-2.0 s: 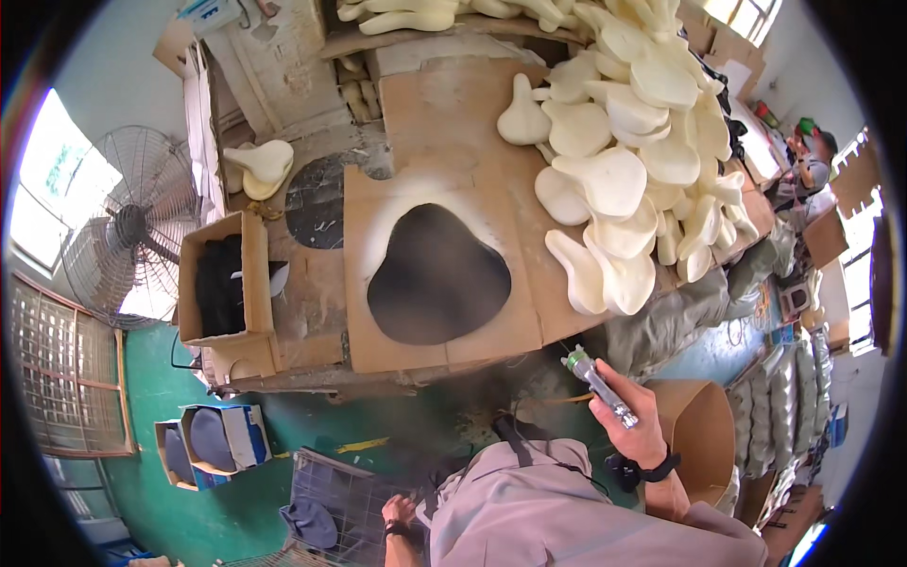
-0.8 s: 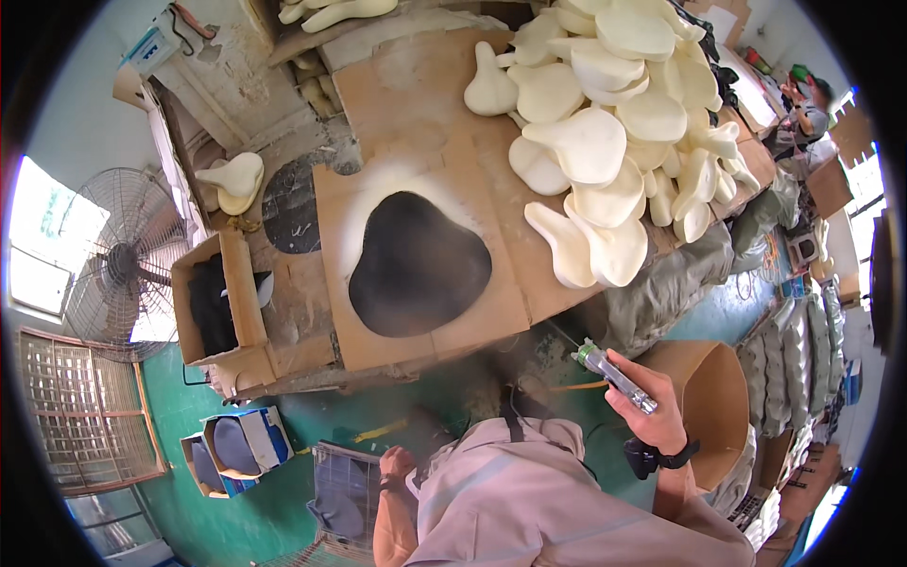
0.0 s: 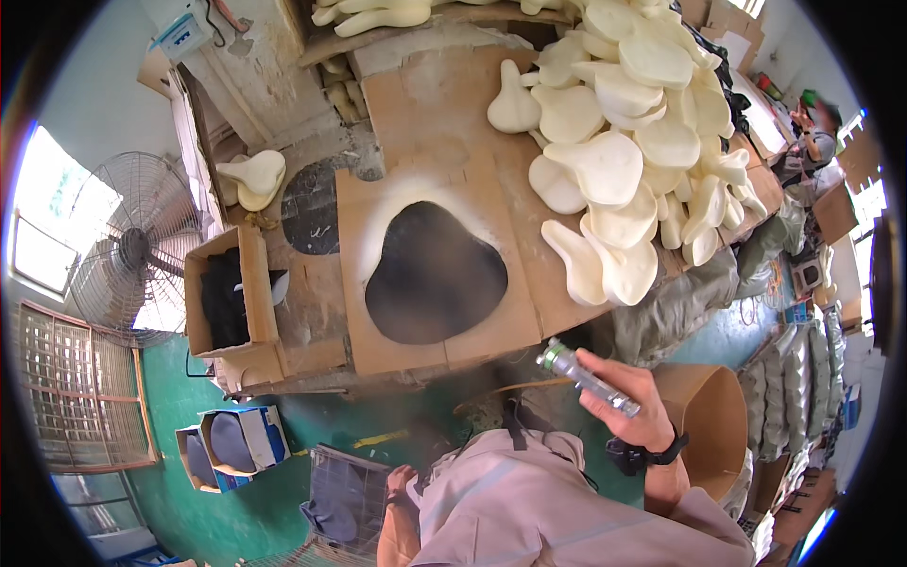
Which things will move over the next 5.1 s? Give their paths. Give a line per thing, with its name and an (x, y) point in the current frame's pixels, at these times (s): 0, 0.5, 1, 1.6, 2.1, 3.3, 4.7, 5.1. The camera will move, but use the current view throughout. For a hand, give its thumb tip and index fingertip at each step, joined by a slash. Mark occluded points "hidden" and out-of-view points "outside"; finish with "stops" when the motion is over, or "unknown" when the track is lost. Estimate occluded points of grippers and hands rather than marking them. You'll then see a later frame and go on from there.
metal spray gun: (585, 378) (586, 387) (600, 398) (592, 415) (611, 429) (579, 402) (372, 520) (383, 530)
black saddle cover: (435, 278) (435, 278) (435, 278) (435, 278) (435, 278) (317, 202) (384, 563) (378, 544)
left hand: (411, 468)/(409, 462) (410, 452)/(408, 444) (411, 458)/(412, 457) (386, 414)/(386, 409) (396, 331)/(378, 324) (258, 274)/(258, 240) outside (408, 505)/(409, 502)
right hand: (586, 398)/(584, 353) (591, 411)/(587, 368) (604, 415)/(600, 373) (598, 431)/(596, 390) (621, 447)/(617, 398) (587, 426)/(581, 377) (379, 526)/(364, 514) (391, 538)/(373, 520)

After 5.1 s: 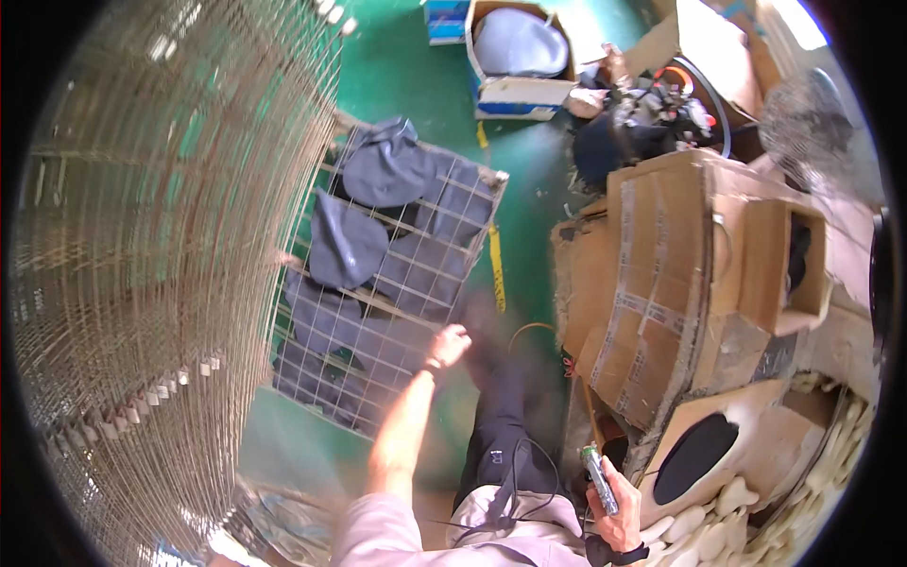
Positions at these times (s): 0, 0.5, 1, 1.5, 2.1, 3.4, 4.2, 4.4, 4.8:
metal spray gun: (598, 479) outside outside outside outside outside outside outside outside
left hand: (467, 339)/(462, 330) (497, 369)/(493, 371) (543, 378)/(542, 370) (544, 376)/(544, 372) (560, 369)/(559, 358) (549, 368)/(546, 368) (531, 366)/(535, 361) (534, 364)/(535, 358) (642, 387)/(641, 380)
right hand: (591, 493)/(606, 461) outside/(662, 562) outside outside outside outside outside outside outside

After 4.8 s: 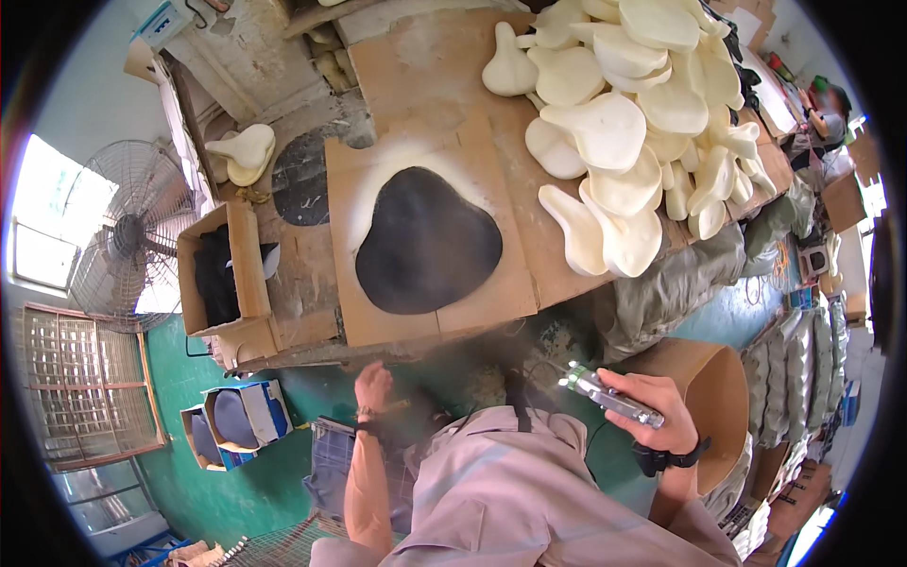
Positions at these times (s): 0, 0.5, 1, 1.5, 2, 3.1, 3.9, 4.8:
metal spray gun: (609, 395) (625, 388) (628, 381) (630, 379) (603, 360) (383, 532) (377, 542) (616, 365)
black saddle cover: (427, 245) (427, 245) (428, 246) (425, 243) (297, 188) (409, 550) (414, 555) hidden
left hand: (382, 371)/(382, 363) (387, 302)/(372, 295) (376, 295)/(372, 293) (382, 279)/(385, 279) (266, 244)/(266, 217) (422, 564)/(420, 560) (440, 494)/(441, 491) (416, 374)/(410, 362)
right hand: (614, 407)/(611, 364) (626, 407)/(624, 356) (629, 400)/(630, 351) (634, 396)/(638, 346) (603, 380)/(603, 336) (392, 536)/(367, 524) (389, 547)/(364, 535) (617, 389)/(618, 337)

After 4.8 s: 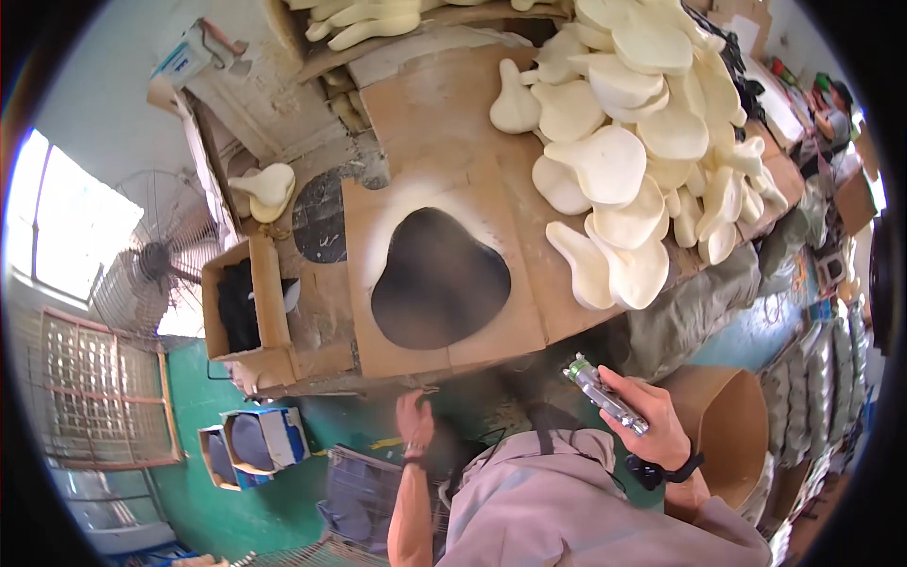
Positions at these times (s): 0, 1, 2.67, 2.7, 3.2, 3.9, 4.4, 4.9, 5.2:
metal spray gun: (605, 395) (596, 437) (587, 415) (589, 412) (587, 388) (610, 418) (586, 446) (635, 410) (638, 396)
left hand: (427, 405)/(421, 393) (427, 468)/(424, 463) (433, 463)/(430, 457) (433, 462)/(430, 456) (429, 457)/(429, 452) (427, 447)/(428, 447) (406, 383)/(407, 381) (401, 339)/(391, 333) (393, 334)/(389, 333)
right hand: (608, 419)/(605, 369) (602, 454)/(586, 412) (594, 428)/(585, 384) (594, 427)/(586, 384) (587, 410)/(584, 361) (609, 440)/(606, 394) (599, 458)/(588, 412) (627, 431)/(633, 382) (632, 414)/(638, 366)

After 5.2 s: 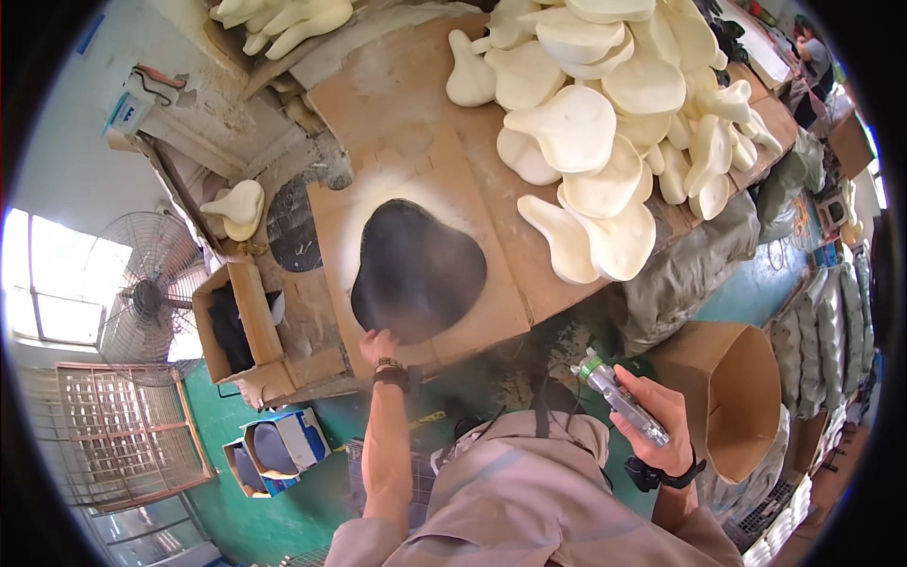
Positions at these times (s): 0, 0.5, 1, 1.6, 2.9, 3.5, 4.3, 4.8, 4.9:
metal spray gun: (621, 400) (616, 383) (570, 378) (514, 425) (462, 551) (478, 516) (494, 486) stops
black saddle cover: (417, 275) (426, 267) (293, 255) (414, 491) (563, 565) (565, 549) (548, 542) stops
left hand: (385, 328)/(381, 328) (373, 283)/(373, 284) (267, 335)/(266, 312) (429, 523)/(419, 506) outside outside/(582, 565) (502, 524)/(504, 523) (527, 533)/(528, 532) (526, 531)/(528, 531)
right hand: (616, 417)/(619, 368) (613, 405)/(617, 356) (583, 396)/(565, 353) (538, 425)/(488, 421) (468, 553)/(452, 548) (479, 517)/(472, 514) (496, 489)/(487, 484) stops

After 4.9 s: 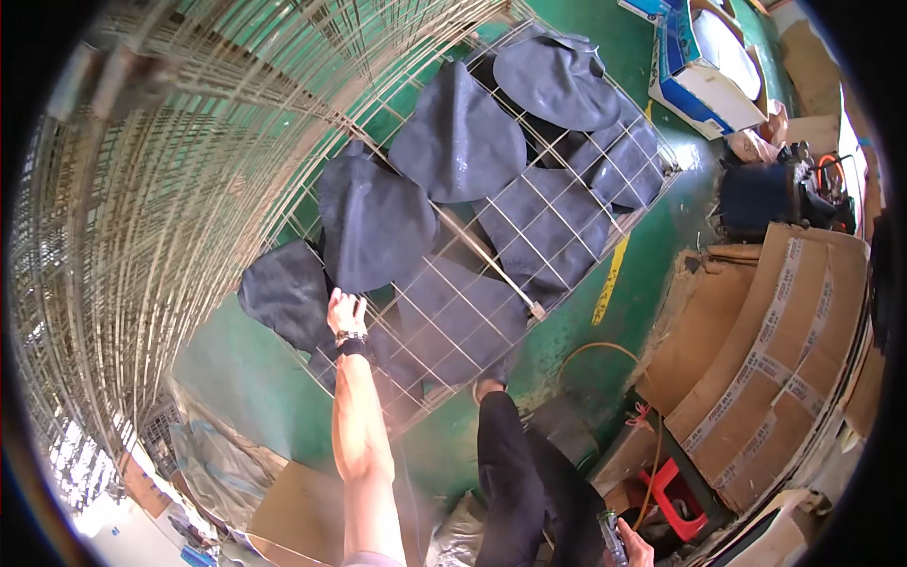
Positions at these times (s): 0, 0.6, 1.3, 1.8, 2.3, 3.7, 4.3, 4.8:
metal spray gun: (614, 539) outside hidden hidden hidden hidden hidden hidden
left hand: (334, 300)/(328, 293) (499, 450)/(498, 435) (622, 424)/(619, 422) (697, 437)/(691, 421) (652, 415)/(640, 397) (673, 420)/(666, 397) (672, 413)/(668, 396) (666, 400)/(662, 394)
right hand: (616, 549)/(619, 521) outside unknown

